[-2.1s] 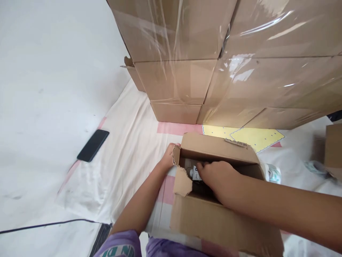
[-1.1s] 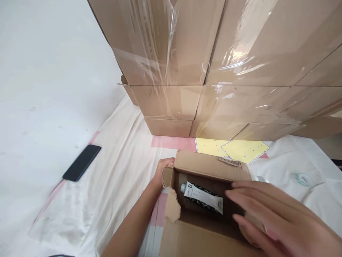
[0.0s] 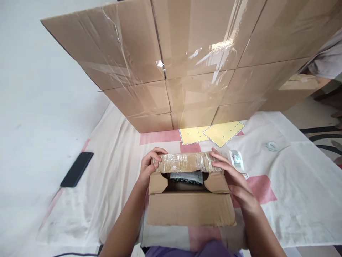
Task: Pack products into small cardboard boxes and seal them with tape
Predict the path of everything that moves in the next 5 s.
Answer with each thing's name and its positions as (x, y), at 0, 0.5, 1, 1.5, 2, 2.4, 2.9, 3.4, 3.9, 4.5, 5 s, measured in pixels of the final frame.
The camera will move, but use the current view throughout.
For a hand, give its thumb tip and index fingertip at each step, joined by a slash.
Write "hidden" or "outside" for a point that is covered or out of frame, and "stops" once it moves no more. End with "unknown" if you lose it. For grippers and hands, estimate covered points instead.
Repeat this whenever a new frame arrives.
small cardboard box with old tape: (188, 184) (187, 174) (187, 174) (192, 170) (184, 172) (178, 172) stops
left hand: (158, 163)/(160, 162) (158, 176)/(165, 163) (169, 192)/(179, 178) (234, 237)/(254, 234) (242, 193)/(242, 169) (239, 198)/(234, 169) (238, 177)/(239, 157) (246, 179)/(239, 157) (240, 177)/(239, 158) (241, 178)/(239, 158) (236, 178)/(238, 159)
right hand: (226, 184)/(213, 166) (214, 172)/(217, 154) (270, 171)/(263, 170) (239, 165)/(250, 177) (245, 163)/(249, 175) (245, 166)/(248, 180) (248, 172)/(251, 185) (249, 176)/(250, 191) (243, 176)/(239, 189) stops

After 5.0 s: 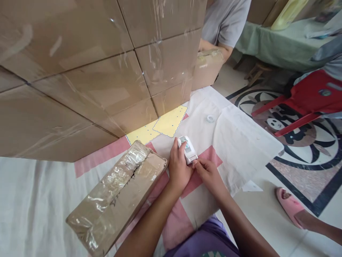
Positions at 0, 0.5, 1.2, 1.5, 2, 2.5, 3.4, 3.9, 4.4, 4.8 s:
small cardboard box with old tape: (118, 194) (118, 194) (118, 194) (118, 194) (124, 188) stops
short strip of clear tape: (194, 162) (197, 166) (183, 249) outside outside (89, 232) (109, 200) (106, 195) (102, 203) (105, 208)
left hand: (190, 160)/(185, 143) (193, 165)/(184, 146) (183, 255)/(184, 248) outside outside (91, 239)/(80, 226) (112, 209)/(109, 194) (109, 205)/(103, 191) (101, 210)/(98, 202) (102, 216)/(105, 214)
right hand: (193, 160)/(193, 170) (198, 168)/(198, 176) (185, 251)/outside (182, 248)/(179, 251) (165, 181)/(171, 147) (146, 212)/(144, 164) (144, 217)/(139, 186) (145, 218)/(140, 186) stops

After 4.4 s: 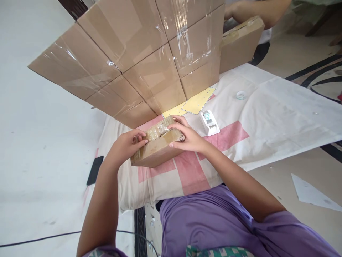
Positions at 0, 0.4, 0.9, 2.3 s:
left hand: (147, 140)/(145, 139) (147, 142)/(148, 144) stops

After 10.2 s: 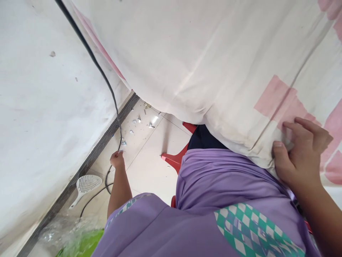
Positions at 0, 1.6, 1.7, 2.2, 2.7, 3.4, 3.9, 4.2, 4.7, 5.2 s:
crumpled shiny tape scraps: hidden (115, 163) (123, 158) (123, 144) (124, 144) (155, 121) (174, 122) (193, 124) outside outside
right hand: (270, 143)/(283, 122) (163, 137)/(160, 139) (157, 138)/(157, 142) (280, 109)/(268, 110) (266, 111)/(259, 106) (261, 111)/(258, 110) (253, 113)/(247, 119) (258, 118)/(250, 122) outside unknown

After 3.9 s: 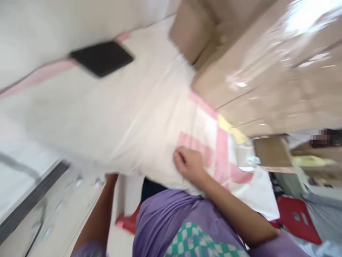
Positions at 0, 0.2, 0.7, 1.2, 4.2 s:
crumpled shiny tape scraps: (123, 173) (138, 173) (214, 173) (230, 185) hidden
right hand: (174, 155)/(175, 158) (176, 159)/(176, 161) (245, 157)/(240, 161) (253, 202)/(230, 202) unknown

